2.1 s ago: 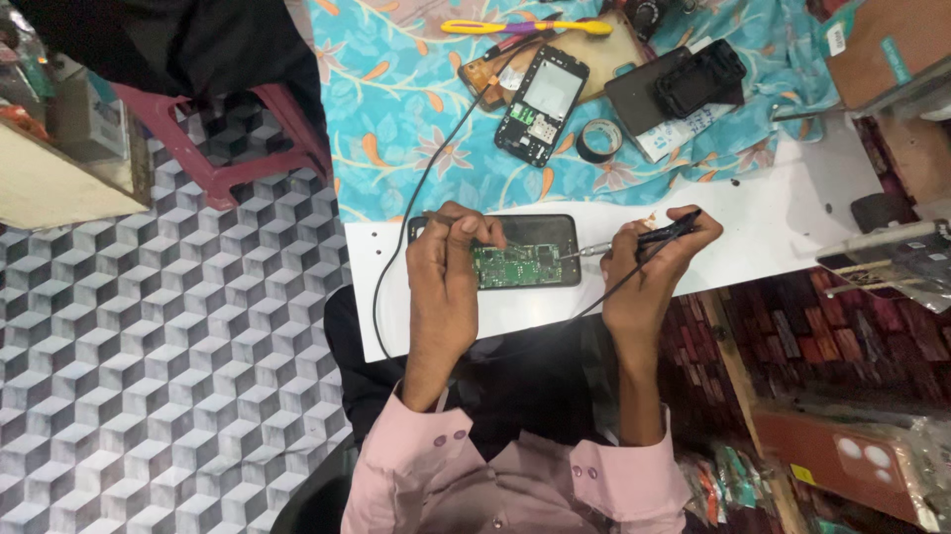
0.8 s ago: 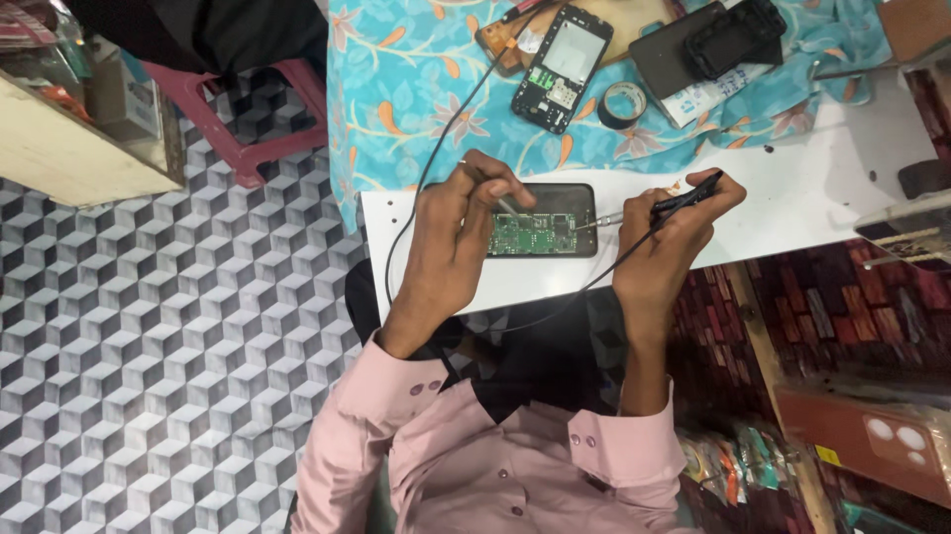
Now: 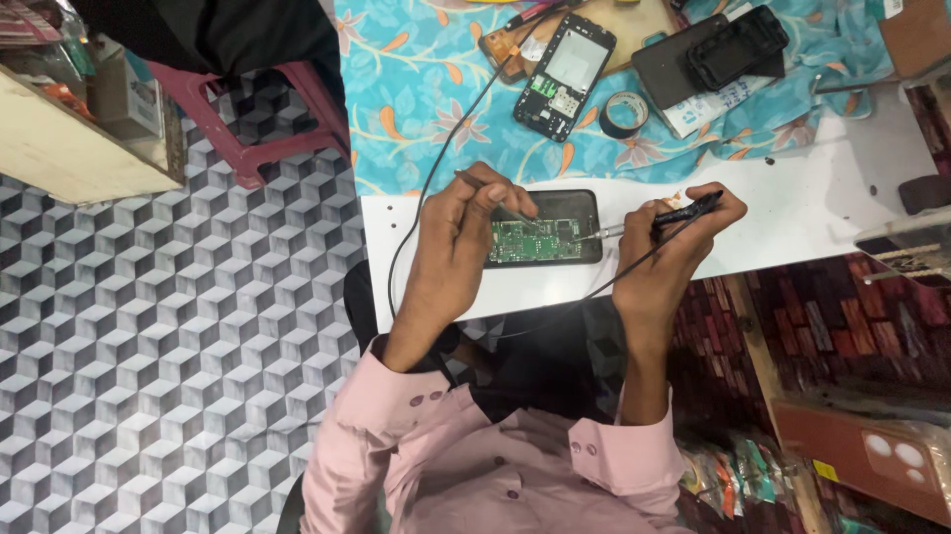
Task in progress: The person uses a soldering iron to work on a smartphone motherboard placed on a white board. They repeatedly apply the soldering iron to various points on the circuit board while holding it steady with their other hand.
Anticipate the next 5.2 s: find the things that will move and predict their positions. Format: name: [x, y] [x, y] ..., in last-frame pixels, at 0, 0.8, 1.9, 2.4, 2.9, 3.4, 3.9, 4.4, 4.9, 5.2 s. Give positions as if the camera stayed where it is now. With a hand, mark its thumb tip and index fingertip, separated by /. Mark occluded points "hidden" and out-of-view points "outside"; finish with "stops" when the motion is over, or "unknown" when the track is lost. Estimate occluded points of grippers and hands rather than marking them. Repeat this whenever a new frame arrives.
left hand: [501, 184]/[511, 212] [495, 189]/[506, 210] [493, 200]/[505, 217] [494, 196]/[506, 215] [495, 207]/[508, 224] [495, 197]/[513, 211] stops

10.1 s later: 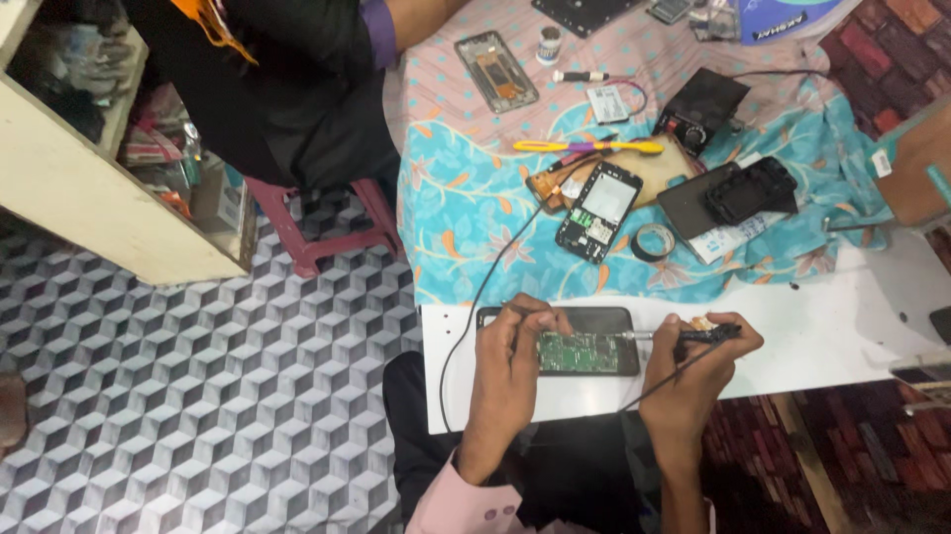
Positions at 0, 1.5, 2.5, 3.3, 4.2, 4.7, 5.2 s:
right hand: [669, 316]/[704, 315] [663, 320]/[707, 314] [682, 335]/[719, 333] [661, 319]/[726, 315] [664, 325]/[718, 322] [664, 325]/[740, 319] [669, 323]/[730, 321]

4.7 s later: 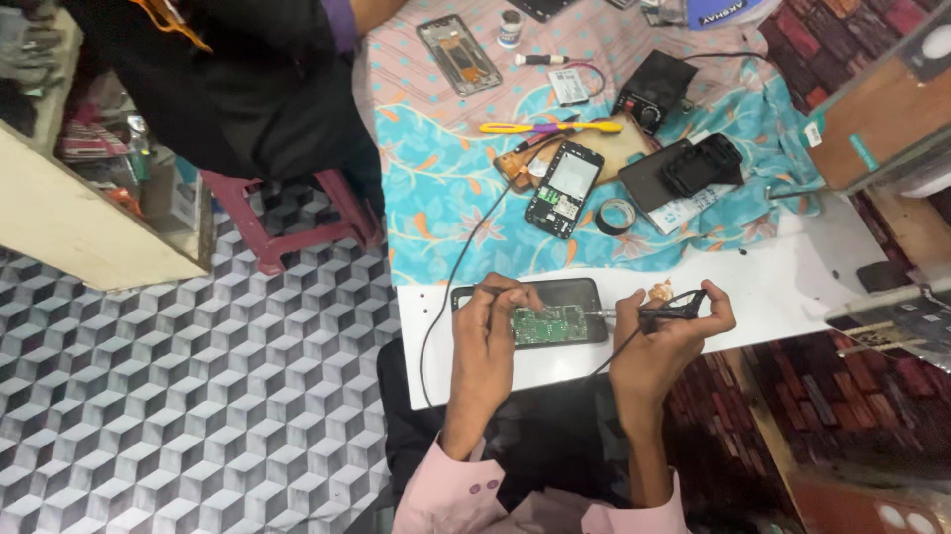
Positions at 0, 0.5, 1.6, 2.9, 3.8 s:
black soldering iron: [642, 313] [651, 310] [664, 322] [656, 318] [647, 322]
right hand: [636, 292]/[703, 279] [640, 290]/[694, 283] [668, 309]/[698, 312] [657, 303]/[675, 313] [649, 304]/[683, 300]

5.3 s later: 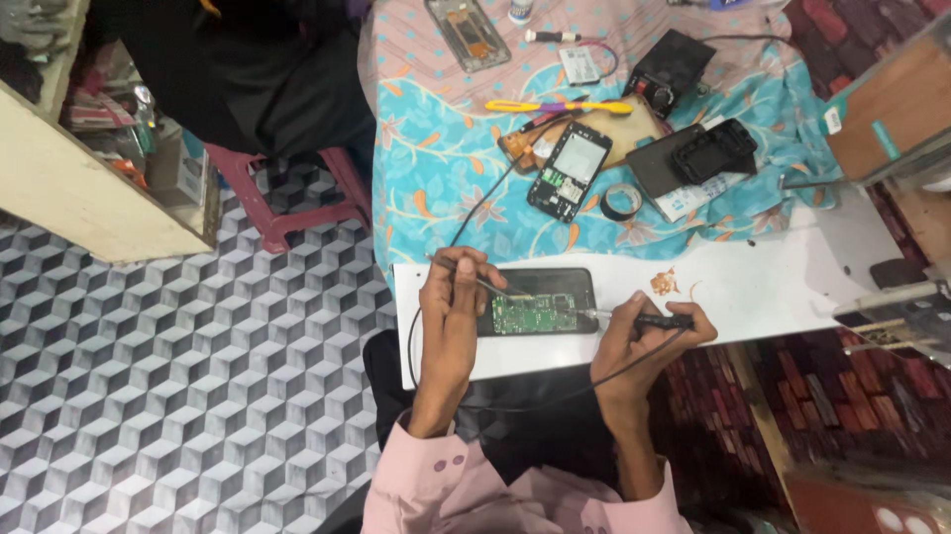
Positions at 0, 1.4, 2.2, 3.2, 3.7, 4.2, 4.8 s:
black soldering iron: [636, 319] [632, 320] [632, 321] [634, 318] [636, 318] [632, 316] [648, 302]
thin metal tweezers: [477, 280] [487, 285] [486, 283] [491, 283] [498, 285] [489, 281] [486, 284]
left hand: [469, 257]/[484, 262] [485, 269]/[500, 284] [478, 268]/[496, 283] [478, 269]/[497, 291] [487, 269]/[502, 294] [496, 272]/[506, 291] [495, 273]/[504, 294]
right hand: [634, 298]/[671, 300] [635, 301]/[663, 305] [635, 301]/[662, 308] [637, 301]/[669, 300] [634, 301]/[666, 299] [631, 299]/[664, 299] [643, 284]/[679, 280]

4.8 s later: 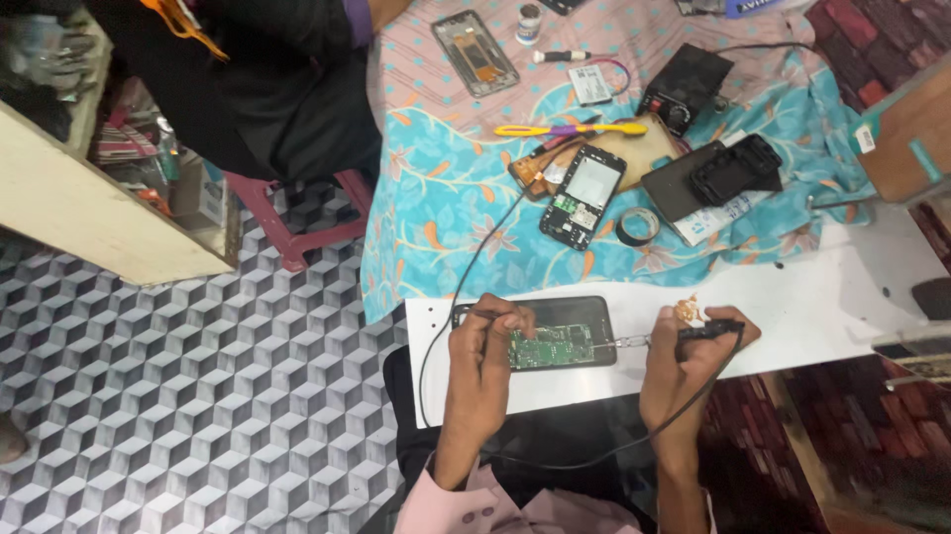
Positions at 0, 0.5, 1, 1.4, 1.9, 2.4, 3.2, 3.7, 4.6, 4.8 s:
black soldering iron: [672, 335] [676, 330] [677, 343] [673, 341] [664, 339] [662, 345] [662, 346] [662, 346] [661, 356] [659, 360]
right hand: [667, 316]/[705, 313] [658, 318]/[659, 329] [667, 325]/[714, 320] [667, 324]/[710, 317] [660, 321]/[704, 317] [650, 323]/[681, 324] [646, 329]/[641, 362] [643, 331]/[643, 360] [651, 341]/[642, 373] [651, 341]/[653, 369]

